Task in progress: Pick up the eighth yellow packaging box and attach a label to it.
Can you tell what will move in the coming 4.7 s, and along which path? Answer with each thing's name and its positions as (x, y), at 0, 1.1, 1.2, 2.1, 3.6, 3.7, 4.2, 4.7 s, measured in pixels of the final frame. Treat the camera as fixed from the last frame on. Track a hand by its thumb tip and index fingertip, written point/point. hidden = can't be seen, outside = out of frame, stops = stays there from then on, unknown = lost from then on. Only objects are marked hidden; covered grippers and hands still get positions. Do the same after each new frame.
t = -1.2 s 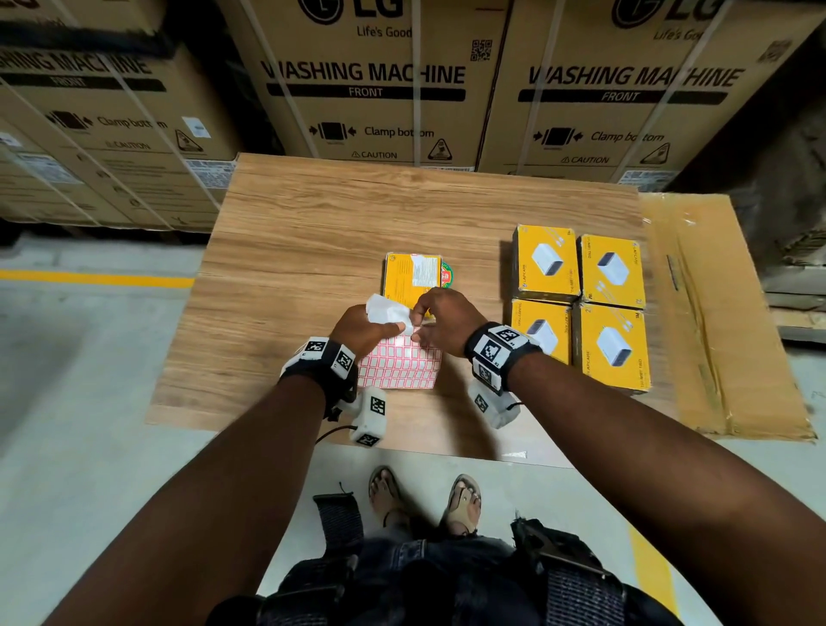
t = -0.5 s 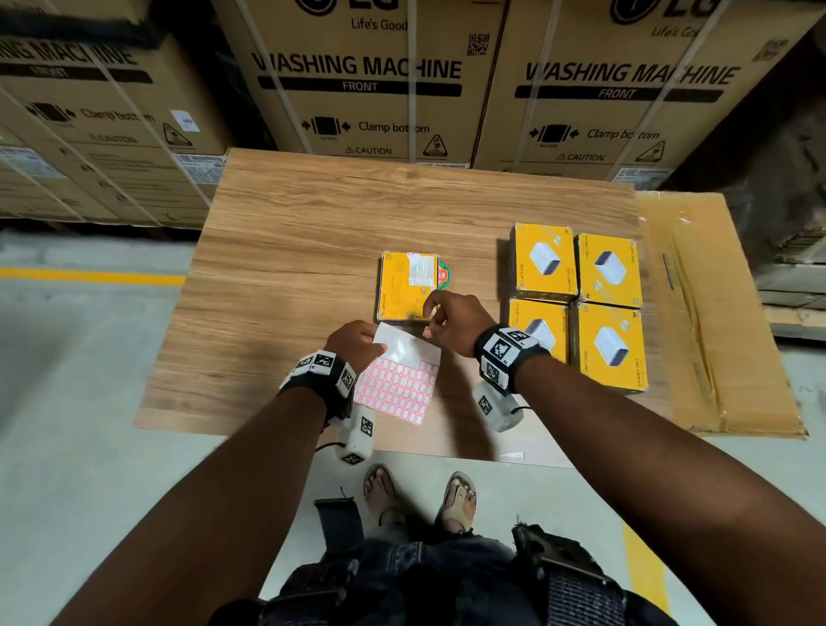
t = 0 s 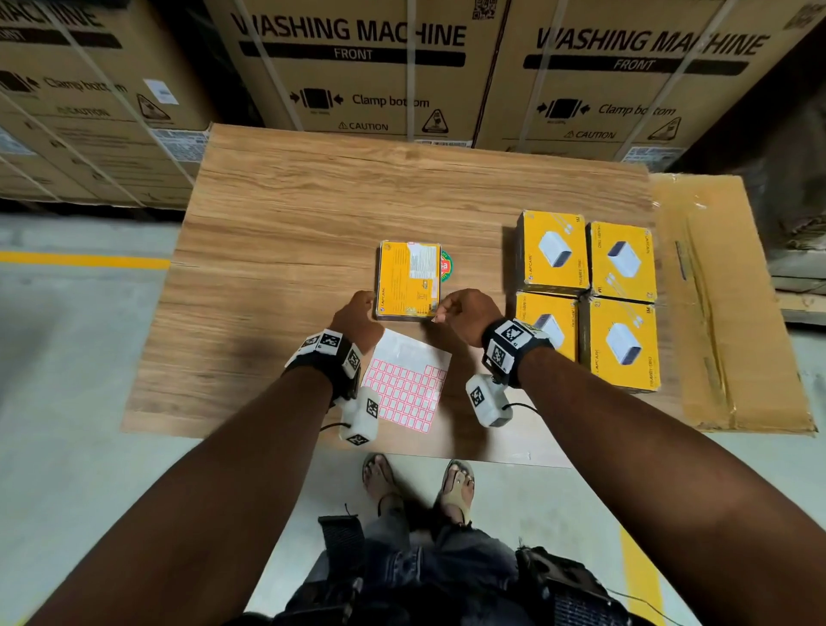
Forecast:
yellow packaging box: (408, 280) (414, 292) (417, 293) (422, 295) (409, 297) stops
small red and white label: (434, 314) (426, 271) (426, 275) (415, 285) (407, 285) stops
left hand: (376, 332)/(373, 298) (397, 285)/(398, 275) (399, 284)/(400, 276) (402, 285)/(404, 276) (393, 284)/(395, 282) (395, 284)/(394, 284) (402, 289)/(391, 287) (386, 291)/(389, 283)
right hand: (444, 315)/(436, 321) (440, 266)/(433, 273) (435, 267)/(427, 278) (417, 283)/(424, 285) (408, 285)/(414, 285) (409, 288)/(414, 287) (416, 293)/(413, 295) (405, 302)/(411, 284)

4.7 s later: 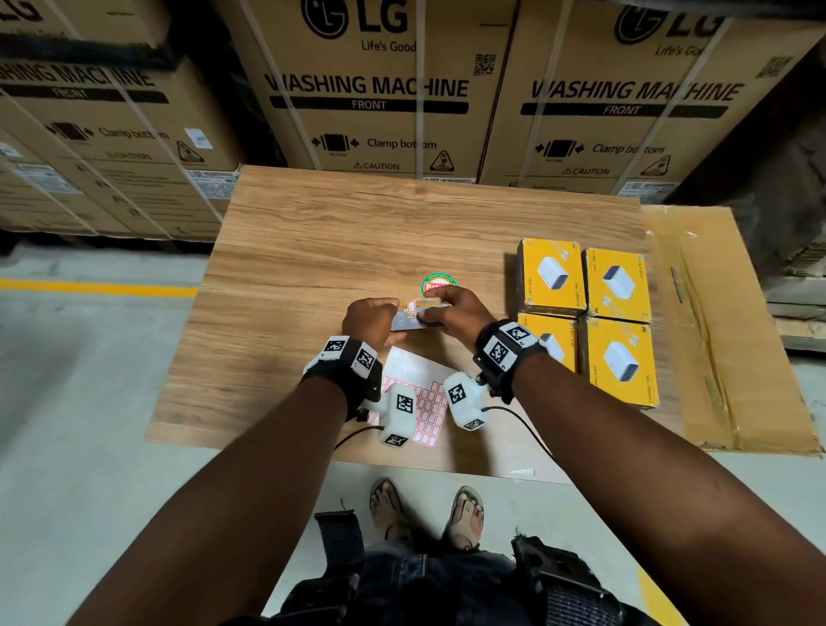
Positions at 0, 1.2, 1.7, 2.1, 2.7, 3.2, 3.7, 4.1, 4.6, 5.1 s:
yellow packaging box: (414, 315) (420, 248) (421, 243) (415, 254) (419, 247) (416, 232) (409, 244) (415, 265) (472, 312) (543, 349)
small red and white label: (413, 307) hidden hidden hidden (418, 266) (416, 260) (408, 241) hidden hidden hidden
left hand: (395, 309)/(398, 302) (411, 266)/(399, 247) (388, 267)/(384, 248) (410, 274)/(378, 252) (399, 257)/(382, 251) (383, 253)/(374, 241) (401, 274)/(374, 229) (394, 265)/(380, 230) (460, 315)/(451, 300) (521, 361)/(519, 345)
right hand: (413, 319)/(419, 303) (429, 259)/(440, 260) (413, 276)/(441, 261) (426, 253)/(442, 251) (426, 295)/(443, 235) (399, 268)/(437, 218) (425, 279)/(433, 233) (434, 255)/(443, 251) (478, 312)/(513, 295) (544, 406)/(587, 326)

